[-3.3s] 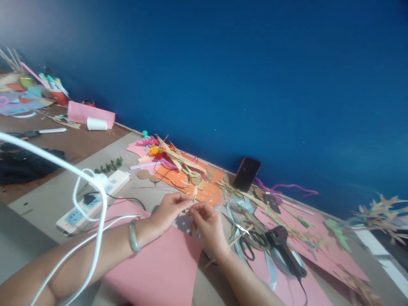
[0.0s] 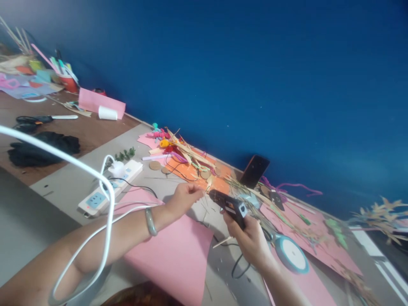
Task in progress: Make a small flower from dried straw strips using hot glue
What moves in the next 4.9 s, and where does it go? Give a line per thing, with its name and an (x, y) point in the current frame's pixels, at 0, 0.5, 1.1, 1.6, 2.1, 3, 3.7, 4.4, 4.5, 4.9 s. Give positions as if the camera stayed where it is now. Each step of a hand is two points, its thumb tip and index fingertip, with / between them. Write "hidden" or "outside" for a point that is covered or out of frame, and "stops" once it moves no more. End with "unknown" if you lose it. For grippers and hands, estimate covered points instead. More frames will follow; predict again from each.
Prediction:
black hot glue gun: (230, 206) (231, 206) (231, 207) (232, 205) (232, 207) (230, 207) (240, 218) (294, 254) (297, 255) (297, 252)
right hand: (225, 213)/(235, 229) (225, 212)/(237, 233) (224, 212)/(235, 230) (224, 212)/(233, 228) (223, 213)/(232, 228) (224, 214)/(225, 223) (233, 223)/(232, 226) (289, 257)/(300, 255) (289, 255)/(294, 243) (221, 194)/(217, 194)

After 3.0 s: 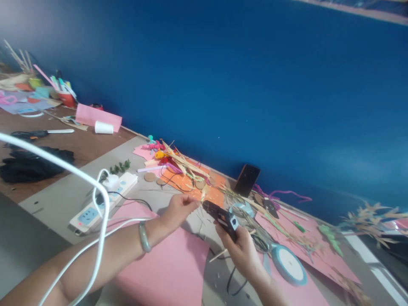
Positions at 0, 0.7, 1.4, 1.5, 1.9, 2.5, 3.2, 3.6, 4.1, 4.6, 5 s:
small dried straw flower: (203, 196) (203, 197) (200, 194) (203, 194) (209, 198) (209, 201) (208, 202) (209, 202) (211, 200) (208, 202) (207, 202)
black hot glue gun: (222, 218) (231, 227) (288, 263) stops
left hand: (200, 203)/(198, 208) (200, 204)/(196, 209) (199, 200)/(196, 203) (200, 202)/(197, 204) (202, 206)/(200, 211) (203, 208)/(199, 212) (204, 209)/(202, 213) (205, 210)/(203, 214) (201, 208)/(202, 207) (204, 211)/(205, 212) (201, 211)/(203, 210)
right hand: (217, 225)/(219, 234) (226, 234)/(226, 237) (285, 268)/(295, 265) (283, 265)/(287, 252) (213, 205)/(210, 205) (207, 202)/(211, 212) (207, 202)/(210, 212) (208, 202)/(211, 211) (213, 200)/(215, 211) (208, 202)/(210, 211) (206, 202)/(208, 211)

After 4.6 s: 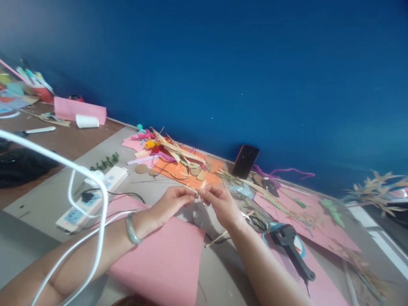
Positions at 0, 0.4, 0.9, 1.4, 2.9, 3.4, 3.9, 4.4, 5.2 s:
small dried straw flower: (200, 188) (199, 188) (200, 188) (201, 186) (200, 184) (192, 178) (191, 176) (191, 174) (195, 174)
left hand: (197, 197)/(198, 198) (193, 197)/(196, 196) (194, 196)/(197, 199) (198, 195)/(197, 200) (195, 194)/(194, 199) (189, 186)/(189, 190) (188, 184)/(188, 188) (190, 181)/(188, 185) (188, 186)/(188, 190)
right hand: (200, 188)/(203, 197) (198, 188)/(201, 197) (199, 187)/(203, 198) (199, 187)/(202, 197) (199, 186)/(199, 197) (208, 199)/(204, 203) (205, 196)/(201, 200) (208, 200)/(204, 202) (207, 191)/(208, 194)

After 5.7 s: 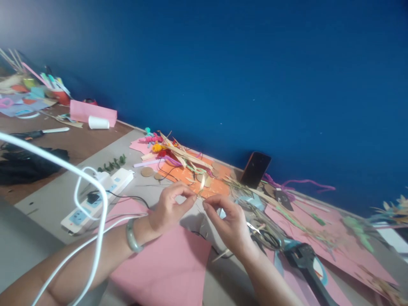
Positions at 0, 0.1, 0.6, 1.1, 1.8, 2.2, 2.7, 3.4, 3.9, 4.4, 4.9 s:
small dried straw flower: (202, 184) (202, 185) (201, 186) (198, 188) (199, 189) (200, 188) (199, 189) (200, 191) (207, 197) stops
left hand: (194, 196)/(193, 200) (194, 196)/(193, 201) (195, 197)/(194, 200) (196, 199)/(195, 203) (197, 199)/(198, 202) (196, 199)/(198, 203) (197, 199)/(197, 205) (197, 197)/(197, 201) (203, 205)/(201, 209) stops
right hand: (206, 204)/(205, 207) (205, 203)/(204, 208) (205, 203)/(203, 207) (203, 204)/(202, 209) (201, 206)/(200, 212) (200, 205)/(199, 212) (199, 205)/(197, 212) (201, 203)/(199, 201) (206, 199)/(206, 206) (206, 198)/(209, 209) (205, 199)/(208, 210)

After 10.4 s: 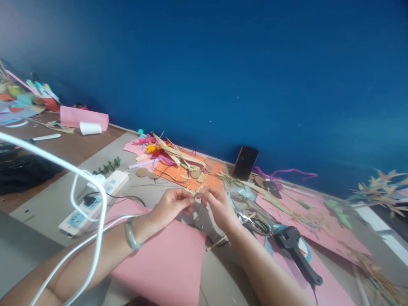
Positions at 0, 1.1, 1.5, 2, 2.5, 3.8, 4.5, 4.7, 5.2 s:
small dried straw flower: (198, 190) (198, 189) (198, 189) (198, 189) (198, 189) (198, 189) (187, 177) (178, 168) (180, 171)
left hand: (197, 199)/(195, 202) (197, 200)/(195, 202) (197, 198)/(194, 201) (197, 199)/(195, 201) (197, 199)/(194, 201) (198, 200)/(196, 202) (189, 185)/(186, 187) (180, 174)/(178, 176) (182, 177)/(179, 179)
right hand: (199, 189)/(198, 198) (196, 194)/(198, 199) (195, 194)/(197, 199) (198, 194)/(198, 198) (198, 192)/(199, 196) (194, 195)/(198, 199) (202, 187)/(201, 192) (201, 186)/(200, 187) (196, 189)/(197, 193)

